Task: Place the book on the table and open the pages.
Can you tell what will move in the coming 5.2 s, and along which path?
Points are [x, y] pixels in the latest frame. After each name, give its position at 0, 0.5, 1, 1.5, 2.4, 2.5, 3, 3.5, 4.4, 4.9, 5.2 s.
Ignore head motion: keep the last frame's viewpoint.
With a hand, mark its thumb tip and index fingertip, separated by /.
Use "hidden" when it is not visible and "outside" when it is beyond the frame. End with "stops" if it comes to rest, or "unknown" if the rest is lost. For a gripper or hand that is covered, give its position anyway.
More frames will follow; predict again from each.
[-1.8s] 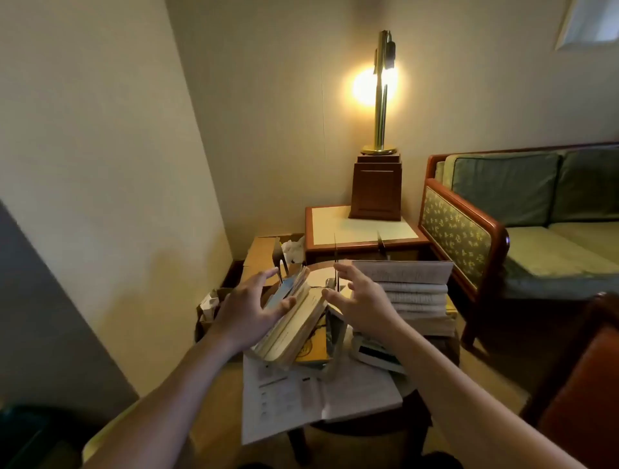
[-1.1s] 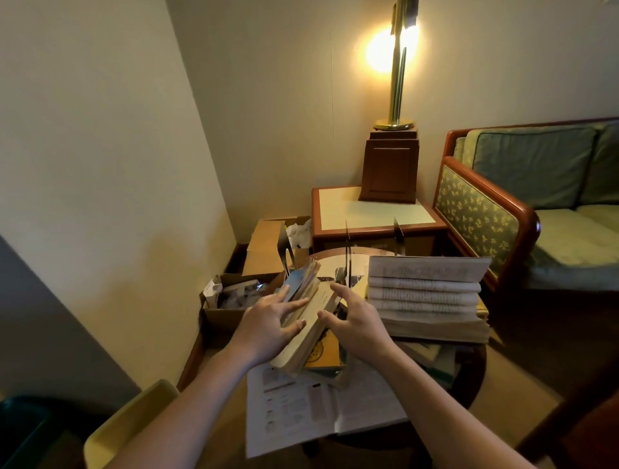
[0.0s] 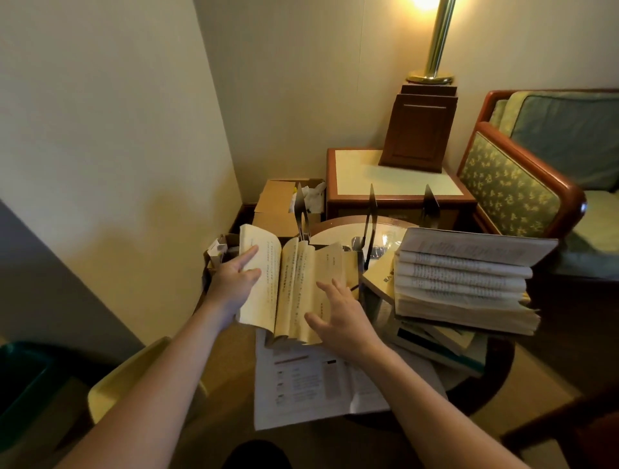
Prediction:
blue-covered paperback book: [293, 288] [283, 292] [275, 296] [271, 294] [278, 280] [283, 271] [301, 248] [288, 268] [317, 196] [314, 256] [314, 275]
left hand: [256, 265]/[255, 243] [249, 286]/[246, 265] [248, 296]/[237, 275] [236, 296]/[233, 278] [247, 278]/[227, 238] [253, 271]/[230, 230] [265, 260]/[252, 228] [260, 271]/[243, 245] [291, 188]/[276, 148] [285, 261]/[275, 235] [279, 285]/[271, 261]
right hand: [305, 311]/[318, 274] [294, 311]/[297, 272] [289, 338]/[286, 287] [266, 334]/[278, 283] [280, 302]/[284, 266] [285, 296]/[288, 259] [312, 266]/[315, 221] [296, 297]/[301, 256] [330, 224]/[338, 190] [334, 276]/[333, 234] [328, 286]/[325, 256]

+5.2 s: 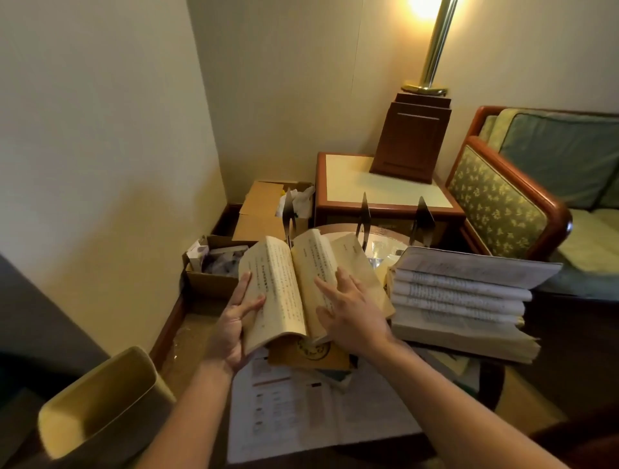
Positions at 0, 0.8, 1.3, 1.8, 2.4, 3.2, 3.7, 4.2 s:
blue-covered paperback book: [302, 290] [297, 298] [297, 298] [299, 298] [296, 297] [296, 298] [294, 299] [290, 295]
left hand: [263, 300]/[255, 271] [272, 300]/[263, 278] [269, 313]/[261, 290] [267, 289]/[262, 265] [271, 319]/[263, 293] [271, 322]/[243, 299] [273, 323]/[239, 296] [265, 318]/[232, 288]
right hand: [316, 303]/[314, 270] [305, 312]/[311, 274] [306, 310]/[311, 275] [306, 311]/[311, 275] [305, 311]/[312, 276] [305, 313]/[312, 275] [298, 348]/[319, 265] [280, 311]/[300, 261]

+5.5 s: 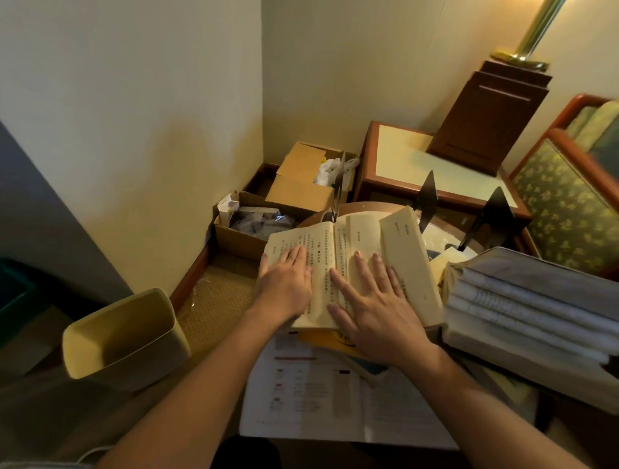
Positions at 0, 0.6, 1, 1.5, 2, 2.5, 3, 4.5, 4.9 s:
left hand: [309, 263]/[302, 239] [306, 298]/[298, 266] [313, 257]/[303, 234] [302, 321]/[295, 285] [295, 274]/[292, 248] [293, 286]/[265, 264] [265, 273]/[252, 243] [292, 291]/[261, 262] [305, 287]/[299, 258]
right hand: [329, 303]/[333, 260] [329, 306]/[332, 265] [328, 306]/[332, 265] [328, 309]/[331, 266] [328, 309]/[331, 267] [329, 303]/[365, 245] [354, 262]/[371, 226] [320, 291]/[321, 257] [323, 293]/[325, 255]

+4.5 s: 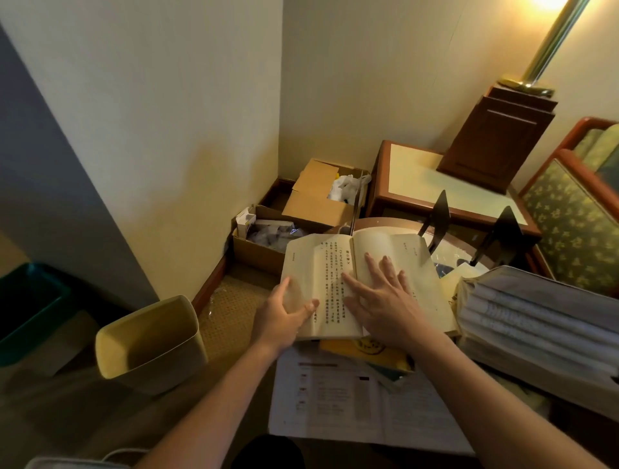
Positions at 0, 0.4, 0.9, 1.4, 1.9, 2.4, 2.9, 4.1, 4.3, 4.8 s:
blue-covered paperback book: [355, 285] [357, 285] [359, 286] [358, 286] [359, 286] [359, 286] [358, 286] [339, 290] [342, 284] [374, 287]
left hand: [317, 299]/[287, 272] [329, 296]/[322, 269] [324, 281]/[321, 258] [317, 285]/[322, 256] [312, 305]/[315, 273] [317, 272]/[314, 250] [319, 287]/[289, 265] [285, 285]/[276, 231] [271, 285]/[259, 216] [291, 284]/[280, 197]
right hand: [343, 300]/[343, 268] [346, 301]/[348, 267] [346, 301]/[346, 268] [345, 302]/[345, 268] [344, 301]/[344, 268] [344, 299]/[344, 267] [344, 301]/[344, 268] [366, 317]/[381, 281] [385, 292]/[395, 260] [421, 321]/[432, 273]

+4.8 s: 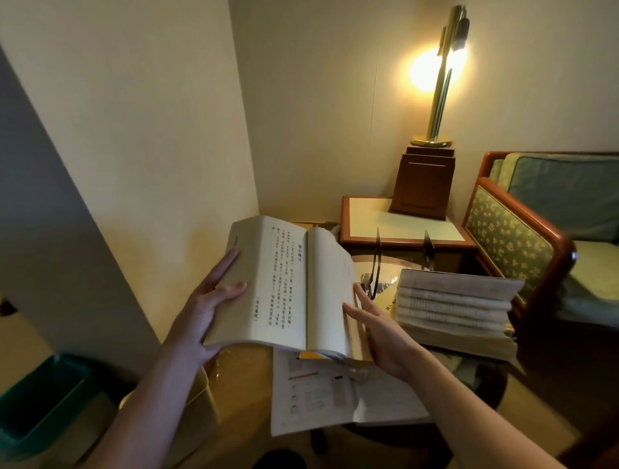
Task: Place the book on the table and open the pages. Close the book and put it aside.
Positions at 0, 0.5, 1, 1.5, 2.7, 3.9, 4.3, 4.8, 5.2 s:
blue-covered paperback book: [305, 290] [314, 303] [357, 286] [364, 289] [380, 311] [351, 254] [329, 268] [333, 232] [337, 225]
left hand: [249, 287]/[243, 250] [278, 296]/[269, 258] [353, 297]/[363, 304] [362, 304]/[352, 279] [371, 286]/[357, 244] [326, 221]/[332, 208] [329, 237]/[343, 223] [318, 207]/[326, 200] [324, 204]/[328, 199]
right hand: [341, 307]/[352, 281] [366, 311]/[367, 277] [360, 288]/[368, 259] [392, 294]/[391, 266] [406, 259]/[399, 238] [366, 239]/[360, 212] [349, 261]/[361, 224] [338, 307]/[345, 272] [334, 309]/[334, 288]

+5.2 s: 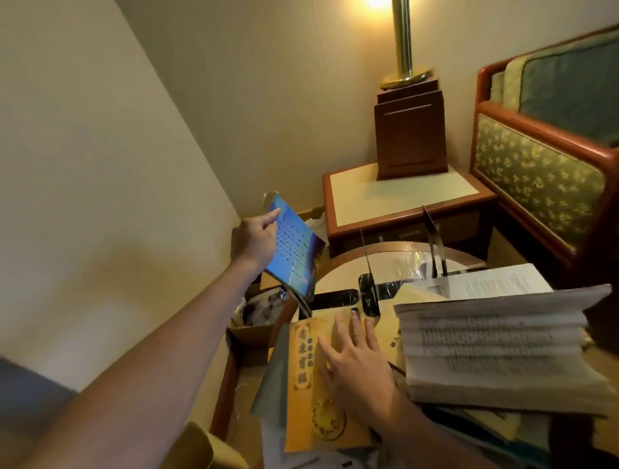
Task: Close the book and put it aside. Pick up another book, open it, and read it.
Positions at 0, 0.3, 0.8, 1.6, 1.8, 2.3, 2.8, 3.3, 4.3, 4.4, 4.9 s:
blue-covered paperback book: [292, 247] [302, 273] [312, 274] [305, 277] stops
thick book with folded white pages: [495, 348] [495, 348] [495, 348] [495, 348] [495, 348] [495, 348] [496, 347] [514, 356] [466, 325] [465, 323] [450, 328]
left hand: [269, 220]/[276, 209] [285, 250]/[294, 243] [298, 271]/[303, 240] [307, 281]/[295, 247] [308, 286]/[297, 250] [405, 301]/[418, 265] [485, 326]/[517, 313] [483, 303]/[507, 287] [402, 326]/[405, 300] [399, 327]/[403, 300] [395, 326]/[400, 301]
right hand: [319, 364]/[316, 329] [318, 352]/[319, 316] [319, 340]/[330, 305] [313, 339]/[327, 300] [309, 345]/[320, 301] [428, 414]/[442, 341] [523, 409]/[544, 360] [553, 393]/[584, 365] [544, 330]/[527, 298] [533, 322]/[526, 299] [484, 419]/[469, 311]

